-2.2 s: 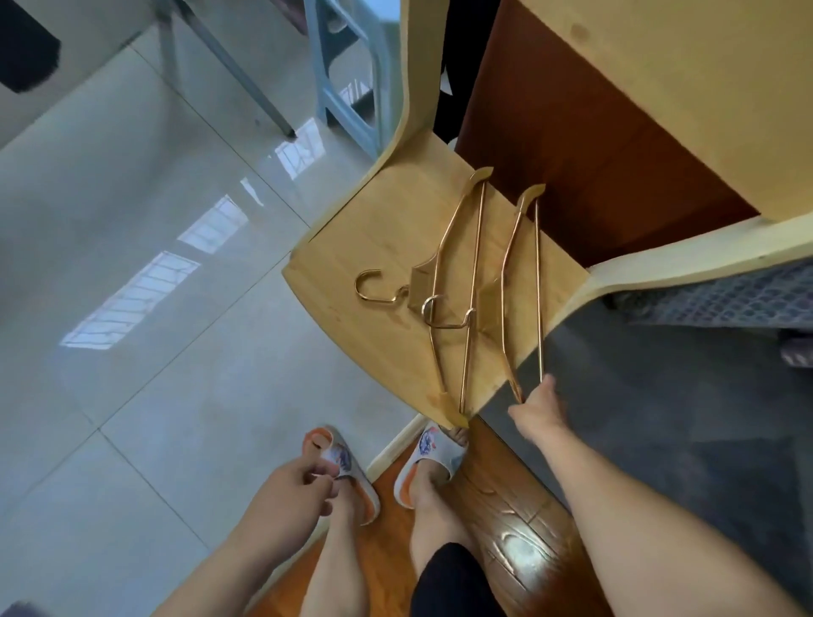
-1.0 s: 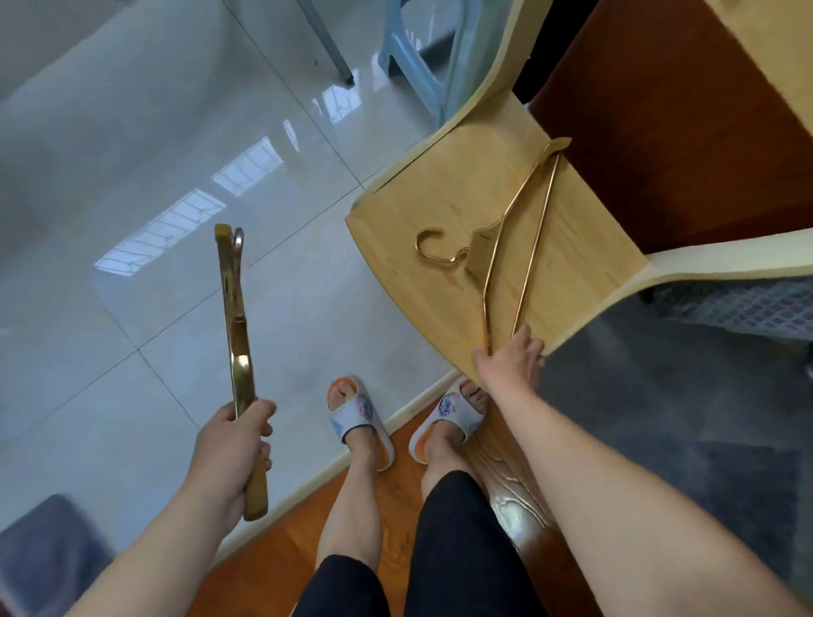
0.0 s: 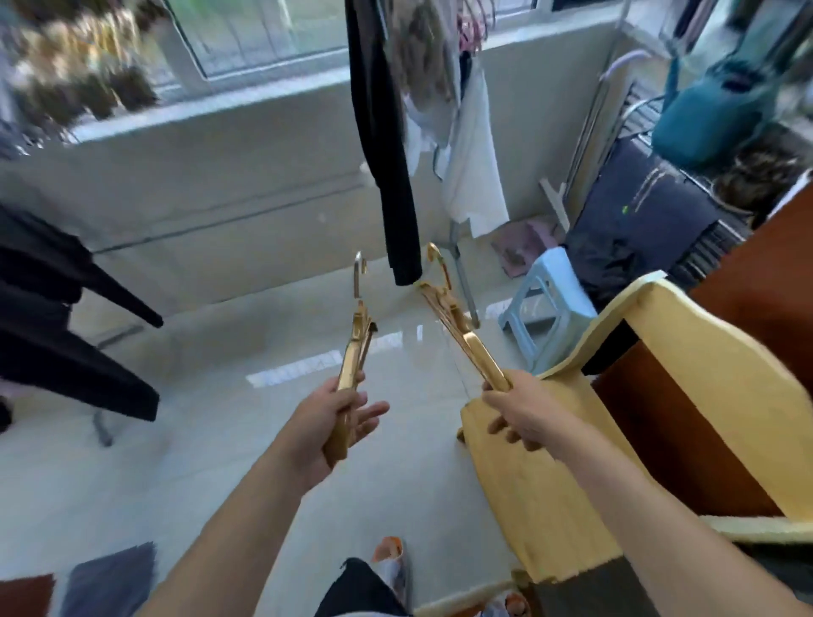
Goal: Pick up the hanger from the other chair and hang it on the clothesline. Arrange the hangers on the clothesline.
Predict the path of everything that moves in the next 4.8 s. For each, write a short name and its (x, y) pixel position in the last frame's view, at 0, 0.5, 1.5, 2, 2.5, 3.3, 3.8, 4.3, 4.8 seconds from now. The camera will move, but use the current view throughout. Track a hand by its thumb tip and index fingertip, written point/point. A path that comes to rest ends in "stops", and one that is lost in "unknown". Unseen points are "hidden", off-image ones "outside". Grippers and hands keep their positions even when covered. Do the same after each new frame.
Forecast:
gold metal hanger: (356, 346) (107, 161) outside outside outside outside hidden hidden hidden
gold metal hanger: (460, 328) (277, 135) outside outside outside (155, 10) (142, 7) stops
left hand: (368, 400)/(369, 379) (115, 186)/(139, 186) outside (129, 4)/(136, 17) (95, 15)/outside outside outside outside outside
right hand: (490, 395)/(485, 396) (265, 164)/(283, 183) outside/(236, 1) outside outside (141, 31)/(175, 37) outside outside outside

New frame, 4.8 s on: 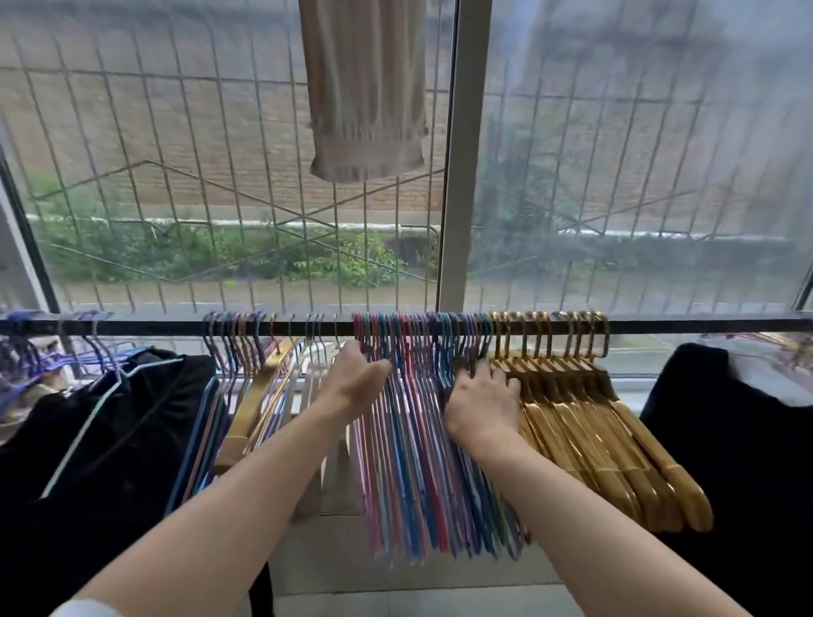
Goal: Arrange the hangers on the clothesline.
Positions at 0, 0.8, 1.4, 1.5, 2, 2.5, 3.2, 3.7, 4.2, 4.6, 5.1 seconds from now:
bunch of thin colorful hangers: (426, 433) (450, 433) (436, 436) (435, 440) (439, 437) (454, 442) (450, 434) (461, 422) (456, 427) stops
bunch of gold hangers: (582, 424) (612, 424) (594, 426) (594, 427) (596, 406) (599, 420) stops
white plastic hanger: hidden hidden hidden hidden hidden hidden (292, 438) (292, 438) (292, 438) (311, 435) (324, 414)
white plastic hanger: hidden hidden hidden hidden hidden hidden (312, 437) (312, 437) (310, 433) (321, 435) (330, 415)
gold metal hanger: (254, 401) (254, 401) (254, 401) (254, 401) (254, 401) (254, 401) (261, 391) (272, 387) (267, 386) (256, 385) (259, 394)
left hand: (387, 369)/(366, 347) (388, 336)/(382, 338) (362, 330)/(353, 315) (364, 337)/(355, 317) (362, 359)/(369, 309) (219, 408)/(203, 381) (264, 428)/(264, 412) (277, 426)/(274, 413) (276, 415)/(282, 419) (258, 410)/(260, 396) (283, 424)/(298, 413)
right hand: (458, 402)/(462, 383) (524, 327)/(526, 328) (484, 329)/(479, 310) (493, 331)/(494, 313) (468, 330)/(463, 321) (410, 333)/(412, 316) (378, 344)/(372, 304) (374, 424)/(380, 379) (306, 426)/(296, 415) (311, 433)/(310, 430) (324, 406)/(319, 418)

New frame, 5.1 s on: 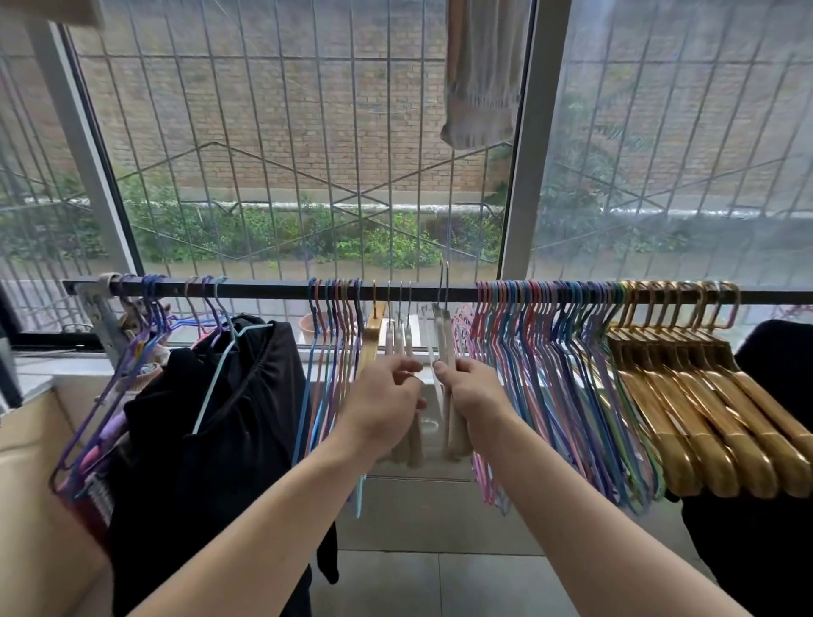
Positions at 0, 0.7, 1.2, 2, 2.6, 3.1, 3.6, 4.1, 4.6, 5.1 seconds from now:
white plastic hanger: (443, 369) (483, 374) (655, 383) outside (782, 376) (791, 385) (782, 387) stops
white plastic hanger: (451, 369) (578, 387) outside outside outside outside outside (810, 381) outside outside
left hand: (412, 374)/(422, 366) (502, 374)/(502, 374) (708, 410)/(693, 382) outside outside outside outside outside (736, 491)/(731, 478) (345, 499)/(364, 496)
right hand: (436, 364)/(430, 374) (573, 381)/(558, 396) outside outside outside outside outside outside (802, 406)/(774, 401) (422, 419)/(428, 426)

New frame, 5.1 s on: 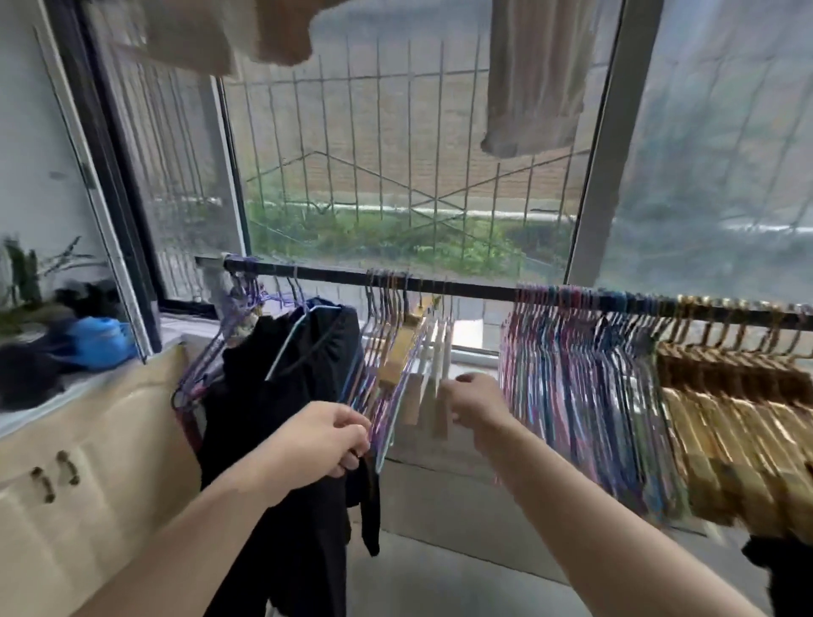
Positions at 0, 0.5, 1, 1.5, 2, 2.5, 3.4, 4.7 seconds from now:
white plastic hanger: (443, 371) (436, 361) (440, 357) (502, 413) (513, 412) (510, 406) outside outside
white plastic hanger: (427, 366) (427, 366) (427, 366) (430, 342) (442, 340) (444, 345) (562, 306) outside
left hand: (357, 434)/(372, 436) (378, 395)/(391, 396) (378, 398)/(391, 399) (408, 361)/(408, 364) (409, 371)/(416, 364) (443, 358)/(432, 374) (580, 317)/(589, 323) outside
right hand: (438, 392)/(443, 399) (442, 363)/(435, 369) (438, 361)/(429, 367) (510, 428)/(492, 440) (513, 421)/(495, 435) (513, 417)/(496, 431) outside outside

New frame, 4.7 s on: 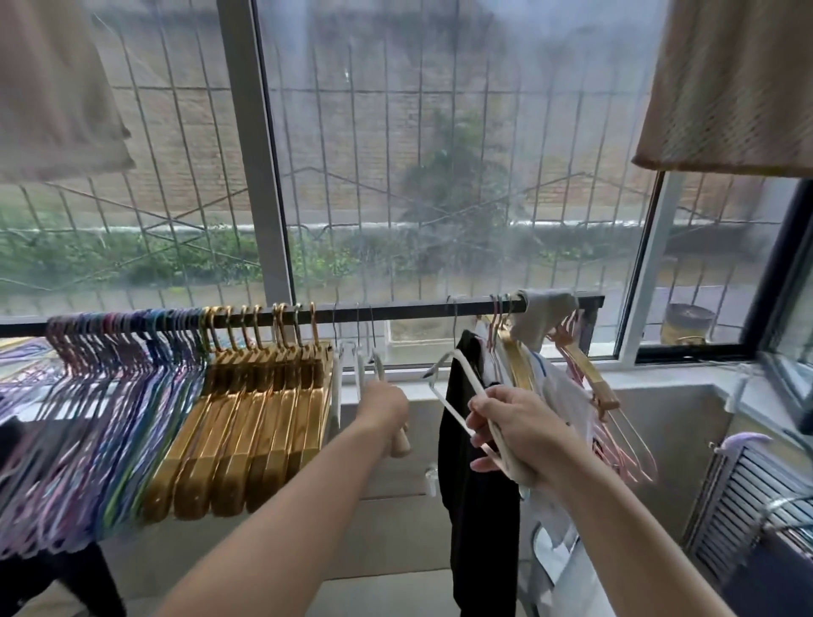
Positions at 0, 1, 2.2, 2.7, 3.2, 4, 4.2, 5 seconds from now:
white plastic hanger: (470, 397) (395, 391) hidden hidden hidden hidden hidden hidden
left hand: (395, 396)/(394, 391) (317, 419)/(327, 406) outside outside outside outside outside outside
right hand: (473, 403)/(469, 420) (394, 390)/(400, 386) outside outside outside outside outside outside

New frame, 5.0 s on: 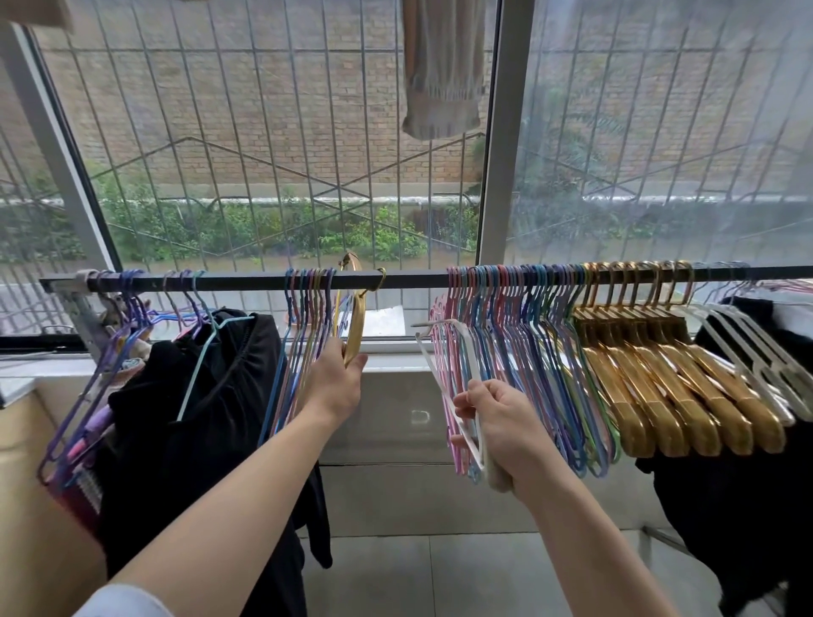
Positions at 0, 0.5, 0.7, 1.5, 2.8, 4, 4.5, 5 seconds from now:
white plastic hanger: (460, 375) (458, 380) (465, 381) (449, 392) outside (799, 353) outside outside
gold metal hanger: (354, 324) (367, 330) (381, 329) (359, 366) outside outside outside outside
left hand: (361, 351)/(350, 363) (387, 354)/(369, 363) (388, 352)/(388, 351) (348, 396)/(349, 398) outside outside outside outside
right hand: (470, 380)/(457, 405) (465, 377)/(454, 405) (474, 377)/(464, 403) (459, 388)/(454, 413) outside (812, 346)/(796, 362) outside outside

